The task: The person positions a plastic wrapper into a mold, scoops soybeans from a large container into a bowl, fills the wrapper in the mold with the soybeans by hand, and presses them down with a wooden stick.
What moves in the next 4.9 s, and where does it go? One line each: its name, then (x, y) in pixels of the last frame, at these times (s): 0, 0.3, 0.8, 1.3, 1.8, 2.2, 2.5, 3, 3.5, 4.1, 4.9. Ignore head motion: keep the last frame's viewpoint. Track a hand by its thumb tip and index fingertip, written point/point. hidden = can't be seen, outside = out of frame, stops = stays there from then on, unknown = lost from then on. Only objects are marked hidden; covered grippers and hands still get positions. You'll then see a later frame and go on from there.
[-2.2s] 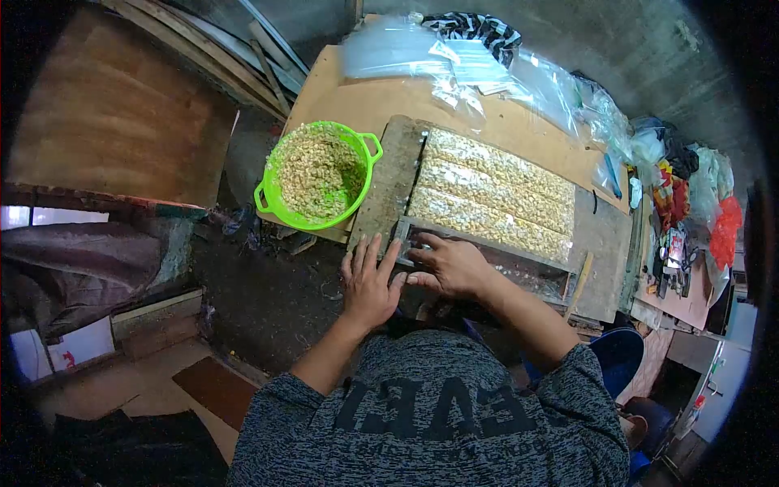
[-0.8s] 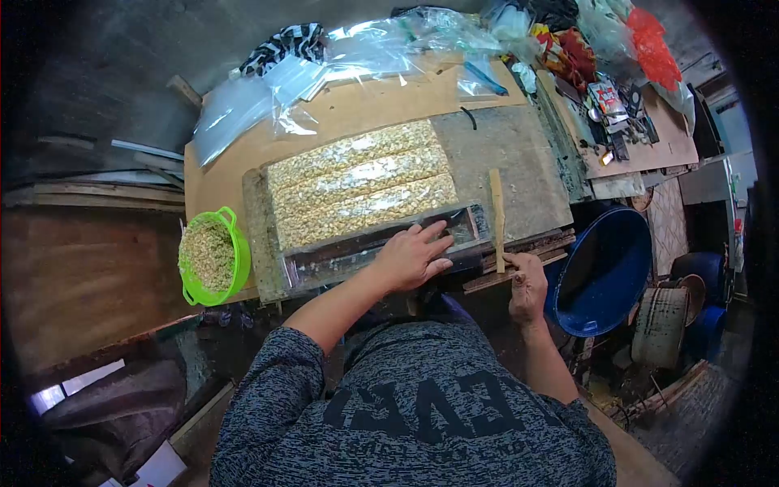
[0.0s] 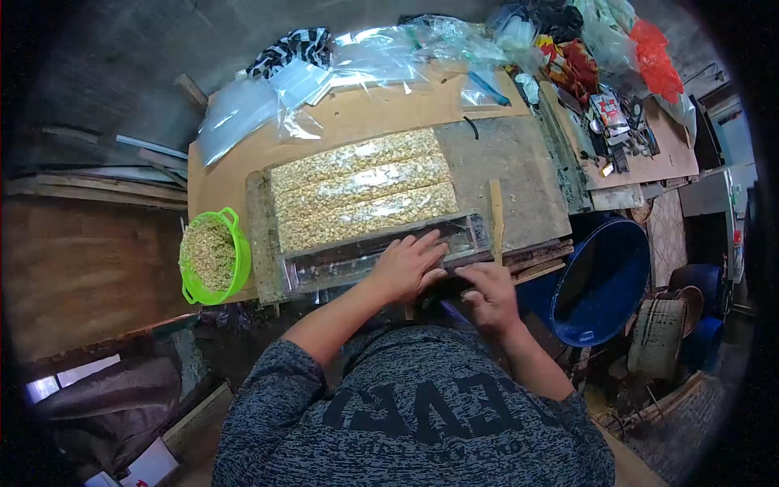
flat wooden stick: (497, 222) (497, 222) (497, 222) (497, 222) (497, 222) (497, 222) (497, 222) (497, 222) (498, 229) (512, 231) (474, 239)
clear plastic wrapper: (380, 253) (386, 256) (368, 260) (369, 260) (370, 262) (368, 262) (363, 261) (364, 262) (381, 257) (383, 254) (384, 262)
left hand: (441, 273)/(442, 246) (375, 285)/(366, 251) (331, 284)/(309, 253) (320, 285)/(293, 255) (353, 277)/(335, 243) (323, 276)/(300, 248) (289, 283)/(268, 261) (325, 300)/(314, 275) (389, 275)/(375, 234) (391, 279)/(371, 231) (375, 295)/(353, 251)
right hand: (462, 295)/(462, 271) (437, 264)/(442, 230) (438, 260)/(447, 220) (445, 253)/(464, 213) (407, 259)/(413, 220) (427, 250)/(437, 214) (448, 247)/(461, 212) (473, 257)/(487, 226) (504, 257)/(520, 246) (510, 268)/(512, 255) (485, 269)/(483, 261)

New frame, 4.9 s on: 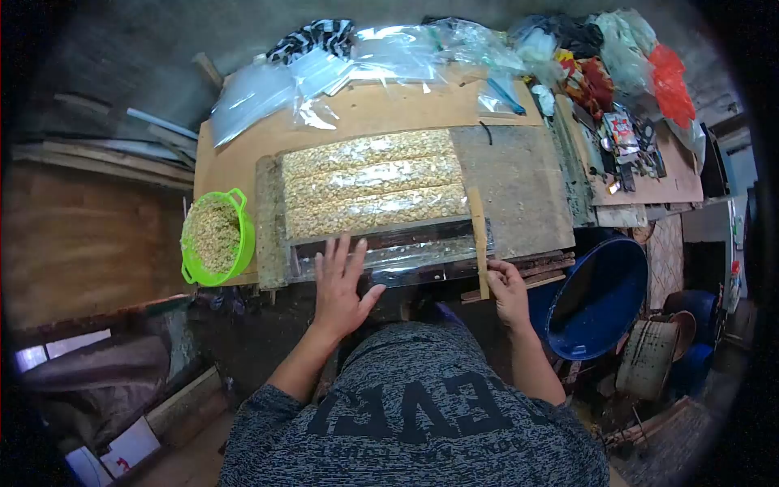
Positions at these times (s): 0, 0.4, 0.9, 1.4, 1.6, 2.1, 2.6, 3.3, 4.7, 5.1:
green plastic colander bowl: (218, 237) (218, 237) (218, 237) (235, 293) (276, 321) (296, 327) (302, 325) (332, 325) (401, 312) (352, 313)
clear plastic wrapper: (392, 256) (363, 254) stops
left hand: (379, 288)/(361, 243) (257, 305)/(228, 299) (220, 269)/(223, 264) (216, 339)/(211, 311) (256, 348)/(267, 318) (253, 333)/(273, 311) (256, 322)/(277, 306) (283, 314)/(304, 301) (331, 292)/(360, 278) (290, 297)/(321, 288)
right hand: (488, 273)/(487, 264) (514, 266)/(512, 260) (484, 274)/(481, 266) (318, 365)/(323, 295) (309, 383)/(332, 285) (331, 354)/(386, 275) (329, 344)/(374, 278) (366, 347)/(414, 282) (448, 338)/(489, 273) (387, 325)/(428, 271)

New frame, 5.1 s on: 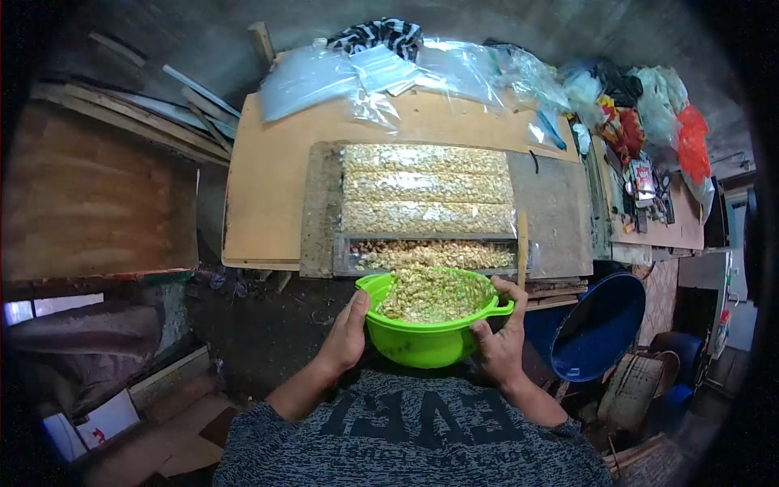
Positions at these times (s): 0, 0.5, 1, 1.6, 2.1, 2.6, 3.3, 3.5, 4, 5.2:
green plastic colander bowl: (428, 313) (391, 311) (420, 312) (426, 332) (466, 360) (543, 386) (580, 364) (600, 358) (586, 330) (555, 300)
left hand: (358, 291)/(382, 285) (322, 299)/(349, 289) (356, 289)/(374, 278) (375, 311)/(392, 295) (427, 376)/(420, 326) (516, 393)/(512, 359) (560, 379)/(556, 349) (575, 379)/(572, 350) (587, 303)/(597, 282) (584, 300)/(592, 281)
right hand: (467, 326)/(499, 281) (431, 321)/(461, 280) (465, 329)/(497, 287) (467, 385)/(503, 331) (513, 400)/(528, 354) (566, 413)/(566, 392) (570, 390)/(571, 385) (599, 379)/(592, 381) (579, 336)/(593, 346) (546, 306)/(566, 306)

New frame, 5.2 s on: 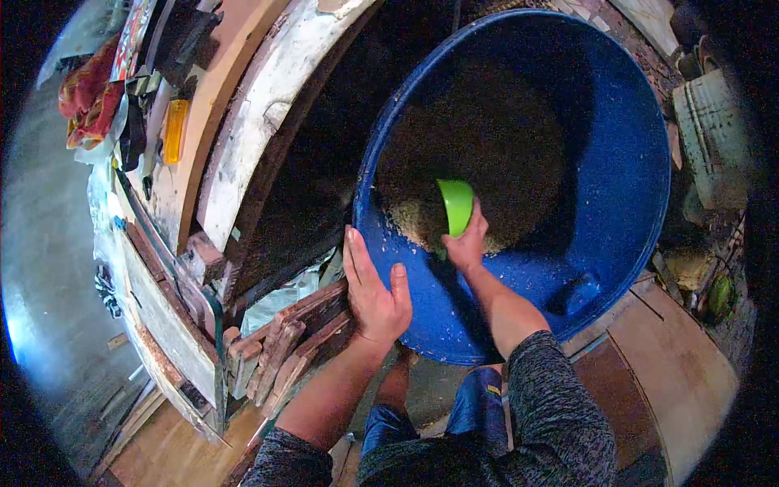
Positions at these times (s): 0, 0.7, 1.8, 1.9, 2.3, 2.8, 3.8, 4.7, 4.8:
green plastic colander bowl: (450, 212) (453, 190) (493, 365) (457, 411) outside outside (210, 483) (204, 476) (205, 477)
left hand: (398, 265)/(350, 232) (393, 266)/(349, 232) (436, 458)/(384, 392) outside/(359, 441) outside outside (213, 486)/(218, 466) (200, 472)/(207, 454) (201, 473)/(209, 457)
right hand: (446, 236)/(479, 196) (451, 211)/(476, 183) (513, 420)/(561, 360) (479, 465)/(523, 409) outside outside outside/(186, 461) outside/(183, 455) outside/(187, 457)

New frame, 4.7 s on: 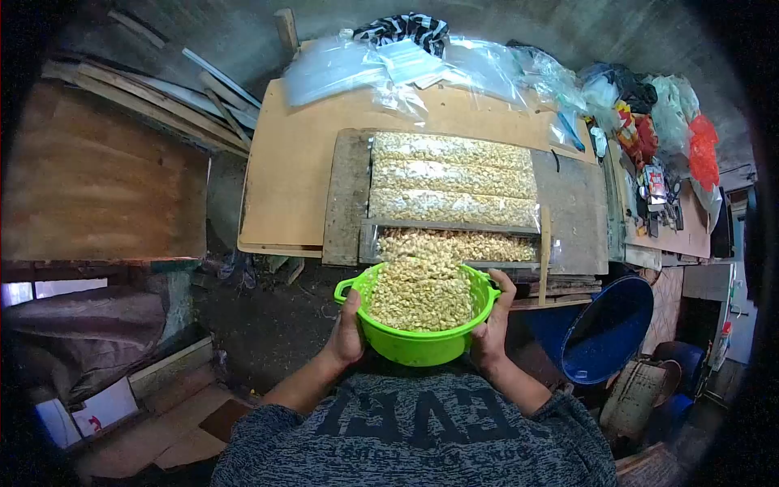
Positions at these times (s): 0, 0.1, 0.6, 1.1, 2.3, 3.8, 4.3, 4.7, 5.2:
green plastic colander bowl: (421, 309) (428, 313) (467, 311) (507, 305) (418, 305) (468, 303) (408, 299) (403, 310) (381, 324)
left hand: (349, 290)/(383, 276) (355, 293)/(389, 283) (401, 281)/(429, 274) (453, 266)/(475, 267) (345, 278)/(382, 270) (404, 277)/(429, 271) (337, 279)/(375, 270) (346, 309)/(366, 291) (352, 354)/(342, 318)
right hand: (479, 330)/(495, 267) (488, 334)/(498, 273) (524, 332)/(534, 277) (561, 318)/(568, 274) (472, 325)/(492, 268) (528, 322)/(535, 272) (459, 319)/(481, 268) (454, 341)/(473, 277) (380, 308)/(387, 280)

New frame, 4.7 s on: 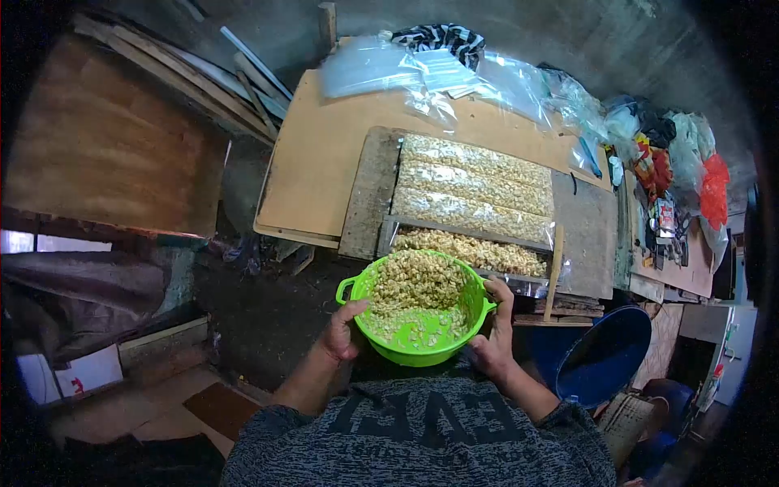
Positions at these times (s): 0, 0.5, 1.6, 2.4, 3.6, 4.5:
green plastic colander bowl: (417, 307) (393, 319) (390, 320) (381, 318) (391, 321) (382, 316)
left hand: (361, 300)/(382, 286) (360, 346)/(355, 309) (355, 345)/(344, 312) (350, 342)/(335, 304) (364, 345)/(348, 304) (353, 341)/(339, 300)
right hand: (467, 341)/(489, 282) (395, 303)/(403, 277) (410, 251)/(398, 263) (424, 230)/(412, 216) (387, 285)/(381, 298) (409, 239)/(403, 230)

